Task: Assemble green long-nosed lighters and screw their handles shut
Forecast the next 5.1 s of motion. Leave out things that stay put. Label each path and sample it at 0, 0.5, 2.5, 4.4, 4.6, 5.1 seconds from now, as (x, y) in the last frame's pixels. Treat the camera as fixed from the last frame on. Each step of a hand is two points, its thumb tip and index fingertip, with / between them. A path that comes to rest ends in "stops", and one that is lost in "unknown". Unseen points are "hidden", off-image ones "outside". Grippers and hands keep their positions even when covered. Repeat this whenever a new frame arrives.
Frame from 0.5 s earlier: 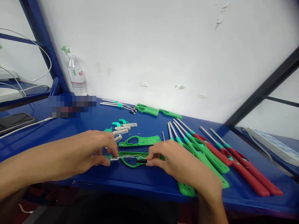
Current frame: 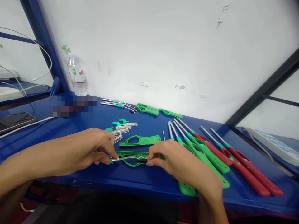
metal nozzle tube with teal collar: (110, 160) hidden (119, 153) hidden (119, 153) (115, 153)
right hand: (148, 162)/(149, 167) (149, 162)/(149, 168) (147, 158)/(151, 165) (149, 156)/(150, 158) (149, 157)/(149, 159) (149, 157)/(149, 160)

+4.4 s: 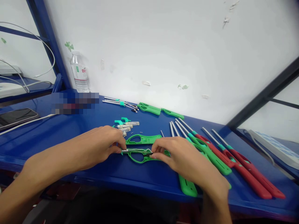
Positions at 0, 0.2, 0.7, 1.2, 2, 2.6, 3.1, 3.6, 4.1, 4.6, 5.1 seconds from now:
metal nozzle tube with teal collar: hidden (122, 152) (86, 146) stops
teal plastic trigger: hidden hidden hidden (101, 132) (100, 132) (99, 133) (100, 136) (118, 137) (136, 151) (140, 154) (142, 155)

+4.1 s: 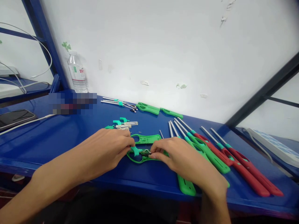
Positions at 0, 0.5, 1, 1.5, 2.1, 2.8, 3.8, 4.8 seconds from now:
teal plastic trigger: (135, 151) (139, 154) (141, 155) (142, 154) stops
left hand: (126, 146)/(129, 153) (130, 148)/(132, 155) (133, 149)/(135, 155) (128, 145)/(136, 154) (130, 146)/(137, 153) (130, 147)/(137, 155) (140, 153)/(139, 155) (139, 153)/(139, 155)

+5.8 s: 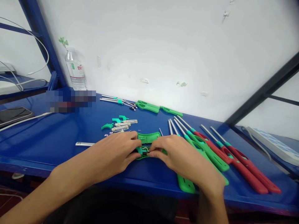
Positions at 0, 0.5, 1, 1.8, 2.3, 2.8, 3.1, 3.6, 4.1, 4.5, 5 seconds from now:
left hand: (138, 152)/(139, 153) (137, 151)/(140, 153) (134, 151)/(135, 155) (133, 151)/(133, 156) (133, 151)/(136, 156) (133, 153)/(136, 156) (133, 153)/(136, 156) (133, 152)/(135, 157) stops

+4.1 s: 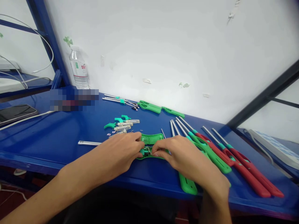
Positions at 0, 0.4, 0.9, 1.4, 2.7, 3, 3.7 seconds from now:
metal nozzle tube with teal collar: (89, 143) (89, 143) (89, 143) (89, 143) (122, 148) (123, 147) (120, 147)
left hand: (136, 150)/(137, 156) (135, 150)/(137, 156) (135, 150)/(136, 157) (134, 150)/(137, 156) (122, 141)/(126, 148) (123, 143)/(125, 149) (125, 134)/(131, 136)
right hand: (154, 152)/(152, 158) (154, 150)/(153, 157) (156, 149)/(154, 159) (158, 149)/(153, 159) (158, 142)/(151, 139) (162, 144)/(153, 137) (170, 144)/(155, 135)

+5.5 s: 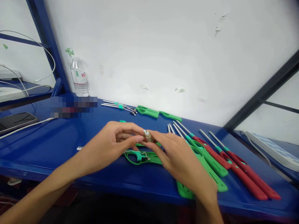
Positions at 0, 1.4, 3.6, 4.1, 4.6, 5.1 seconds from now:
clear plastic gas tank: (148, 136) (150, 140) (151, 138) (151, 138) (151, 141) (152, 145)
right hand: (144, 144)/(144, 145) (146, 144)/(148, 145) (146, 142)/(144, 144) (146, 142)/(146, 147) (146, 145)/(150, 153) (147, 150)/(157, 160)

